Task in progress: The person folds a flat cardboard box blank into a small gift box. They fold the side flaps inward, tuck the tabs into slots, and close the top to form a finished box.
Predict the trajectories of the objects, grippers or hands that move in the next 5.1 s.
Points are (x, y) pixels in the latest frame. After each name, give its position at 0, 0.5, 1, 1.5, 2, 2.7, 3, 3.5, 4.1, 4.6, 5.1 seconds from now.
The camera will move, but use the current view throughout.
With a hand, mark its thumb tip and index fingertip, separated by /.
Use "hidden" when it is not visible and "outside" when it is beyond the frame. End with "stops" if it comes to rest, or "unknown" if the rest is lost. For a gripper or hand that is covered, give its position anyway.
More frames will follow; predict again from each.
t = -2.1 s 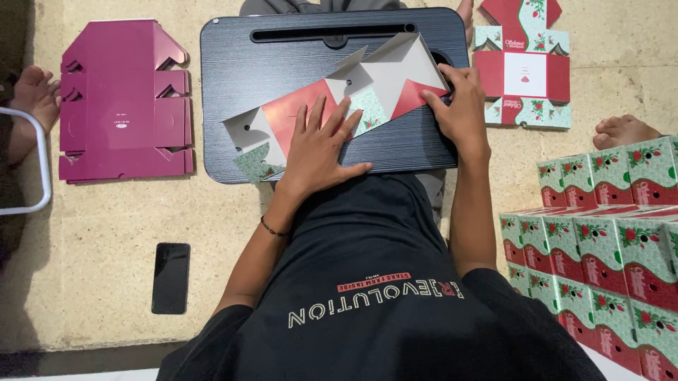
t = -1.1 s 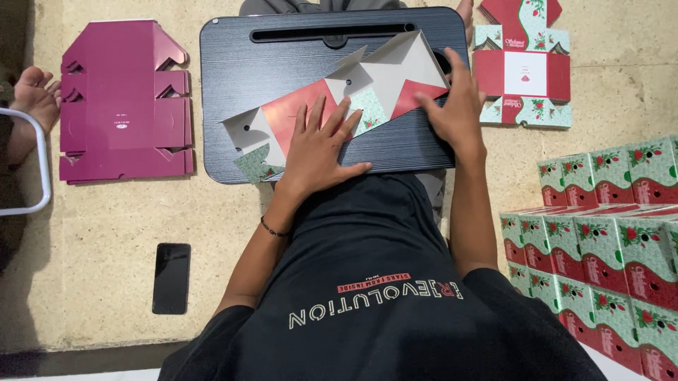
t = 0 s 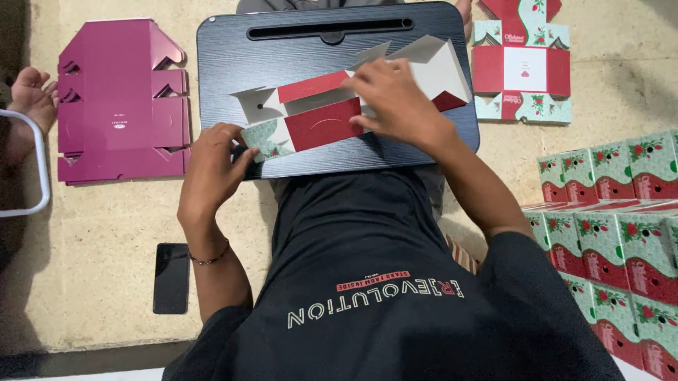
red and mint floral cardboard gift box: (347, 103) (347, 102) (349, 105) (356, 96) (354, 91) (349, 77) (348, 76) (343, 72) (339, 68) (329, 72) (354, 64)
left hand: (257, 149)/(246, 142) (285, 125)/(283, 129) (304, 126)/(295, 127) (325, 128)/(324, 131) (318, 113)/(321, 117) (324, 122)/(328, 125) (326, 127)/(328, 127) (320, 111)/(323, 114) (328, 115)/(328, 117) (284, 101)/(290, 98) (343, 108)/(343, 85)
right hand: (351, 125)/(342, 88) (330, 125)/(325, 125) (332, 125)/(328, 121) (329, 122)/(328, 124) (397, 113)/(392, 109) (341, 107)/(342, 109) (343, 103)/(344, 107) (336, 107)/(340, 111) (339, 104)/(332, 110) (365, 88)/(364, 85) (367, 94)/(367, 81)

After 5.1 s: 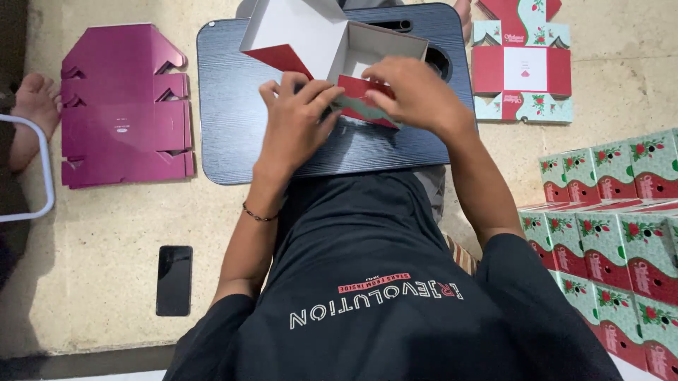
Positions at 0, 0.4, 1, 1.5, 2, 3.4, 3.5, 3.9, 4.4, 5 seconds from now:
red and mint floral cardboard gift box: (352, 66) (347, 70) (343, 76) (344, 77) (326, 65) (330, 77) (329, 82) (332, 81) (323, 86) (326, 95)
left hand: (341, 110)/(341, 87) (334, 103)/(331, 97) (337, 102)/(333, 99) (351, 116)/(356, 108) (326, 98)/(325, 100) (270, 82)/(270, 73) (263, 69)/(256, 62) (246, 6)/(248, 23) (282, 83)/(274, 95) (281, 109)/(271, 119)
right hand: (365, 95)/(365, 82) (362, 100)/(361, 103) (357, 97)/(362, 106) (350, 98)/(361, 105) (387, 87)/(393, 88) (327, 153)/(328, 139) (346, 103)/(349, 100) (352, 4)/(375, 22) (378, 64)/(395, 78) (353, 90)/(391, 102)

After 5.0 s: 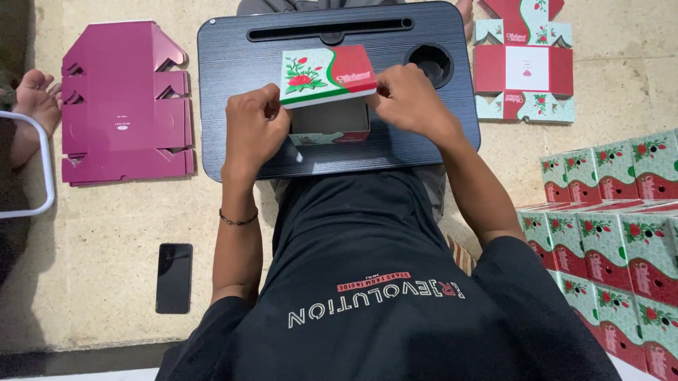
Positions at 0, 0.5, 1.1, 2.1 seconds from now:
left hand: (283, 106)/(273, 116) (283, 107)/(276, 90) (295, 120)/(294, 113) (305, 124)/(286, 88)
right hand: (356, 87)/(393, 99) (378, 111)/(384, 85) (370, 111)/(368, 102) (383, 103)/(386, 107)

